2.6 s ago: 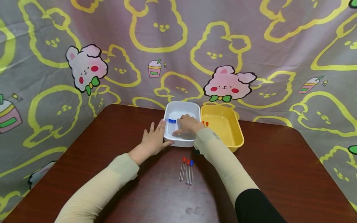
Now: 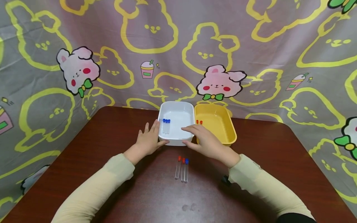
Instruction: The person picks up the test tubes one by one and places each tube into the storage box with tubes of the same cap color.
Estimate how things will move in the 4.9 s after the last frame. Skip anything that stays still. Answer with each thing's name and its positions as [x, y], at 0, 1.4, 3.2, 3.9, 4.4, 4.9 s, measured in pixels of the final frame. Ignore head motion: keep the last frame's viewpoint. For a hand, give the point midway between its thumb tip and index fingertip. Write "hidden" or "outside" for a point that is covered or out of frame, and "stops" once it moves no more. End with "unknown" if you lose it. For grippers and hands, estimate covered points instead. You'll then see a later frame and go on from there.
blue-capped test tube: [186, 170] [186, 170] [187, 170] [189, 165] [195, 157] [193, 148]
right hand: [182, 137] [188, 167] [187, 169] [190, 165] [195, 158] [192, 148]

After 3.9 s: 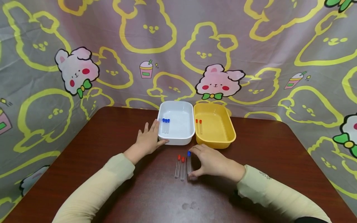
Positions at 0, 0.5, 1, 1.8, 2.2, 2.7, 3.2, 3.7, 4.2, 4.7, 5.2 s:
blue-capped test tube: [189, 164] [195, 157] [193, 147] [187, 134] [183, 130] [176, 125] [173, 124] stops
right hand: [189, 164] [195, 157] [192, 147] [187, 135] [183, 130] [176, 125] [173, 125] stops

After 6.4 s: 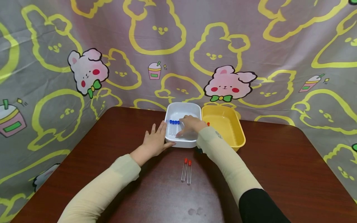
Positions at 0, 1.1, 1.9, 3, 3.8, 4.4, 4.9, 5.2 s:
right hand: [177, 128] [179, 125] [186, 131] [193, 161] [188, 172] [190, 172] [191, 170] [192, 167]

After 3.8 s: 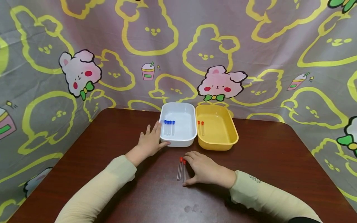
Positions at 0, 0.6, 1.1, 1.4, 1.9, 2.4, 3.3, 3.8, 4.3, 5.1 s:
red-capped test tube: [184, 171] [185, 171] [186, 170] [187, 167] [193, 160] [199, 149] [208, 132] [211, 127] [210, 127] [208, 129]
right hand: [184, 170] [185, 170] [186, 168] [187, 166] [193, 159] [199, 148] [209, 132] [211, 128] [210, 127] [207, 129]

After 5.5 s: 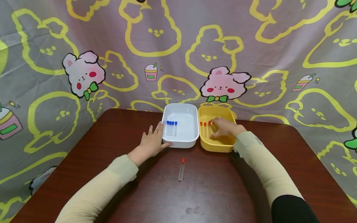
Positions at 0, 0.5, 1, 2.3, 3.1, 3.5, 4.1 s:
right hand: [210, 130] [209, 130] [209, 129] [211, 124] [206, 137] [199, 146] [187, 162]

